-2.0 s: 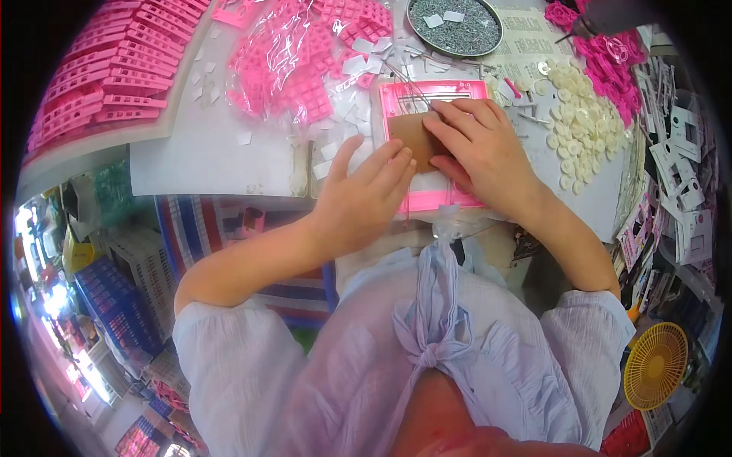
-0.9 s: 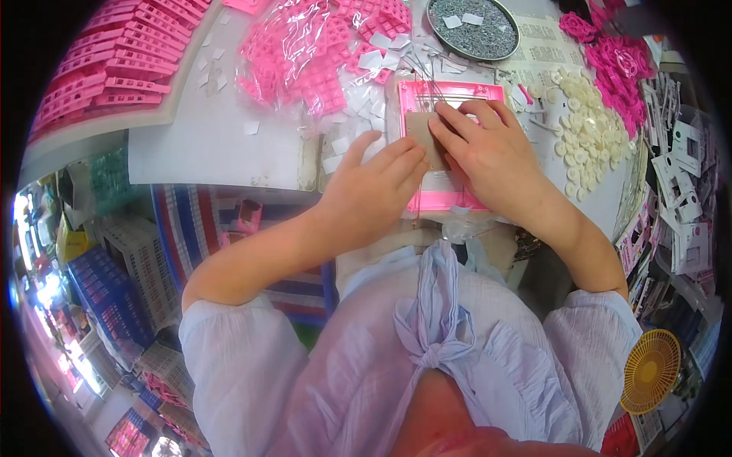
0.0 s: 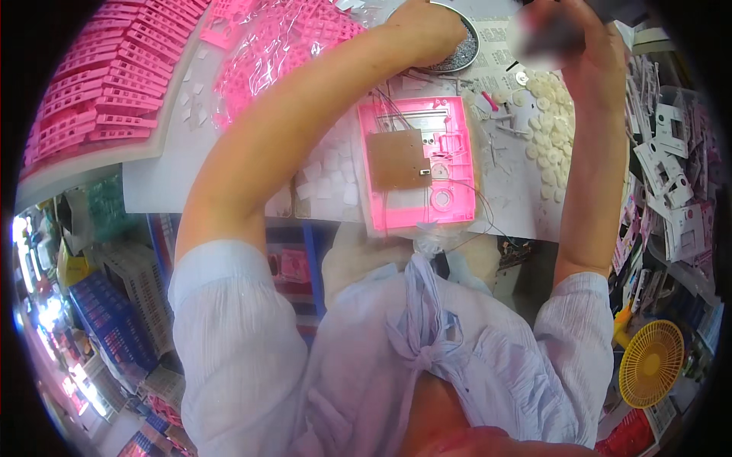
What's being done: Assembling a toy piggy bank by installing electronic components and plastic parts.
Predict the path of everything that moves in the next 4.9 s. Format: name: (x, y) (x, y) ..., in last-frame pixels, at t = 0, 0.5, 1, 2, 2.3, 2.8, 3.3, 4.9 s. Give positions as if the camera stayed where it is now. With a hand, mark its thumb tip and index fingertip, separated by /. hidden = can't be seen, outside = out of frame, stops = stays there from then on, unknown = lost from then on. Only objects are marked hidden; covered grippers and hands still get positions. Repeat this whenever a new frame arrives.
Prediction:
grey electric screwdriver: (583, 25) (646, 128) (623, 159) (604, 105) (537, 91) (493, 94) (453, 109) (423, 196)
left hand: (438, 46)/(435, 43) (451, 122)/(450, 115) (438, 158)/(437, 154) (416, 15)/(412, 14) (408, 8)/(401, 11) (396, 196)/(387, 194) (401, 186)/(396, 182) (395, 192)/(382, 192)
right hand: outside (586, 99)/(576, 39) (548, 148)/(544, 79) (529, 92)/(520, 50) (451, 98)/(451, 65) (418, 110)/(423, 87) (433, 118)/(434, 85) (407, 196)/(399, 142)

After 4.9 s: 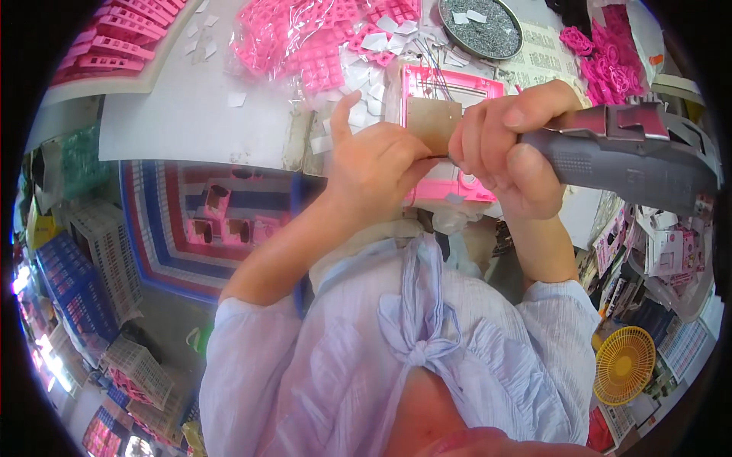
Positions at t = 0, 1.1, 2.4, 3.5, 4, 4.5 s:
grey electric screwdriver: (606, 160) (619, 66) hidden hidden hidden hidden
left hand: (427, 160)/(419, 156) outside (396, 206)/(418, 184) (423, 168)/(423, 165) (419, 173)/(422, 173) (414, 172)/(414, 168)
right hand: (512, 158)/(518, 104) (528, 54)/(526, 0) (445, 183)/(437, 165) (445, 165)/(441, 157) (445, 172)/(444, 167) (444, 168)/(445, 164)

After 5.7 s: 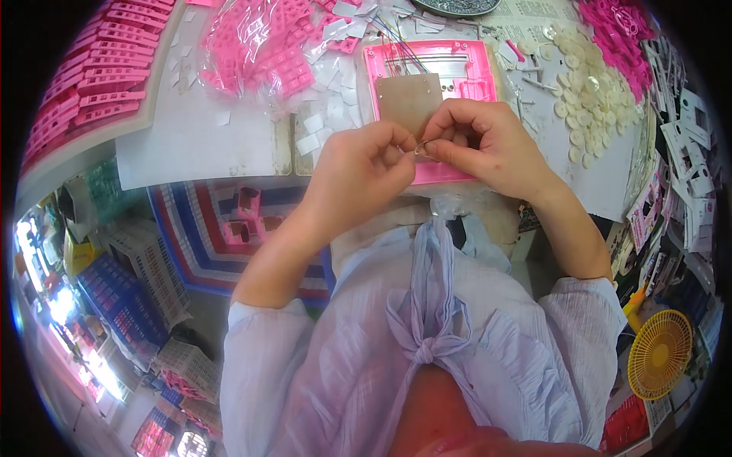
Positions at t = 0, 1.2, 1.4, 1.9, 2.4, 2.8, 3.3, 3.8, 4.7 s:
small orange wired board: (420, 150) (408, 154) (409, 153) (411, 151) (405, 152) stops
small indicator light on red wires: hidden hidden hidden hidden hidden (389, 128) (460, 148) (478, 181) (478, 176)
left hand: (404, 157)/(406, 153) (408, 141)/(411, 127) (408, 146)/(411, 138) (348, 95)/(329, 67) (354, 111)/(352, 126) (399, 110)/(398, 105) (438, 156)/(440, 145) (453, 191)/(463, 177) (441, 200)/(474, 178)
right hand: (434, 149)/(431, 143) (430, 168)/(421, 151) (429, 171)/(419, 153) (445, 184)/(428, 167) (427, 176)/(416, 147) (432, 185)/(413, 159) (472, 166)/(464, 134) (495, 195)/(491, 182) (499, 202)/(486, 175)

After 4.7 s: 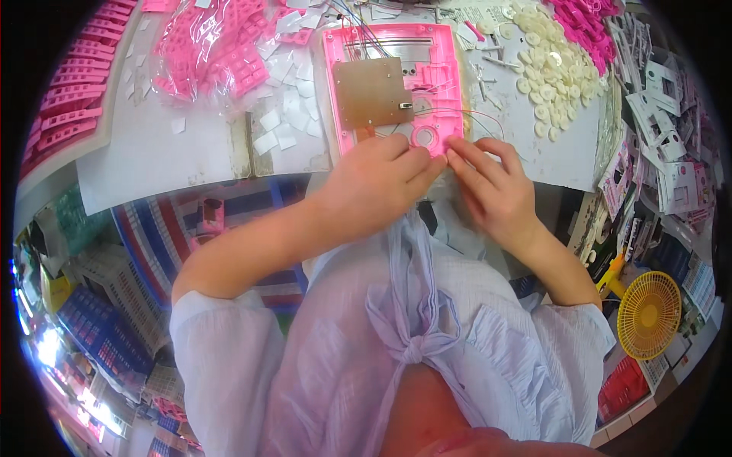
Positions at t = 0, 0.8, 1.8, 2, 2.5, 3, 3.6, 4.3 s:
left hand: (408, 185)/(441, 159) (356, 48)/(343, 23) (362, 49)/(374, 34) (358, 47)/(366, 29) (405, 56)/(402, 50) (404, 80)/(401, 66) (396, 51)/(393, 42) (382, 50)/(380, 50)
right hand: (469, 183)/(453, 155) (386, 45)/(399, 40) (385, 17)/(367, 5) (412, 34)/(407, 25) (425, 106)/(428, 98) (424, 97)/(432, 93) (420, 66)/(419, 53) (432, 87)/(420, 76)

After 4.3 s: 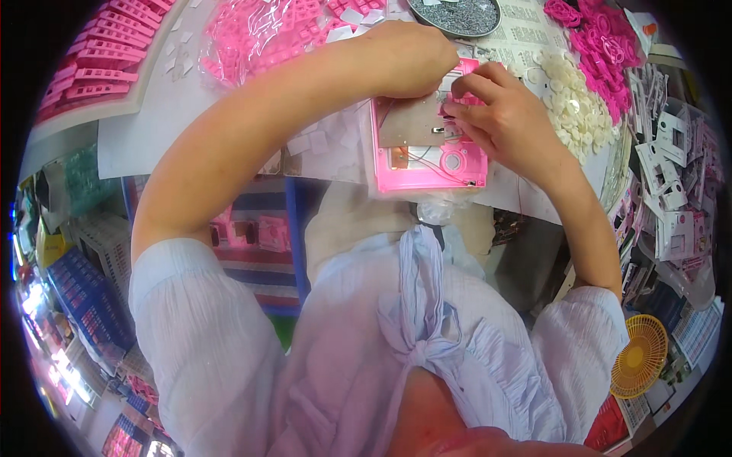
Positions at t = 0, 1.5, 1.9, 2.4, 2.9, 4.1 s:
black plastic slot mechanism: hidden hidden hidden outside (442, 96) (445, 104)
small metal contact on blue wires: hidden (427, 71) (416, 79) (404, 88) (403, 80) (438, 86)
left hand: (419, 77)/(417, 76) (414, 78)/(412, 71) (411, 92)/(416, 84) (385, 95)/(387, 87) (387, 82)/(389, 74) (416, 92)/(427, 82)
right hand: (461, 120)/(452, 108) (440, 101)/(437, 69) outside outside (451, 122)/(448, 71) (459, 119)/(451, 85)

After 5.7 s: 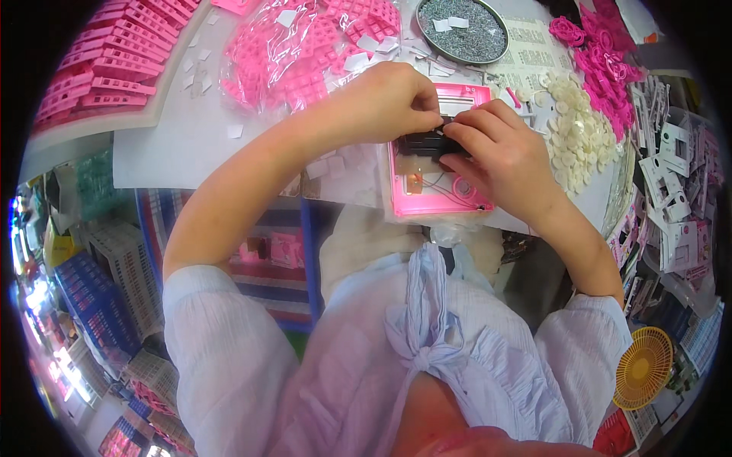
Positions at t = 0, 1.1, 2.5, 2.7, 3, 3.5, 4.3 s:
left hand: (433, 121)/(426, 116) (436, 123)/(423, 118) (435, 124)/(425, 120) (436, 124)/(427, 121) (446, 122)/(435, 115) (482, 43)/(473, 39) (465, 154)/(471, 141)
right hand: (453, 158)/(452, 133) (460, 150)/(458, 125) (463, 153)/(459, 126) (463, 158)/(454, 131) (470, 160)/(462, 133) unknown

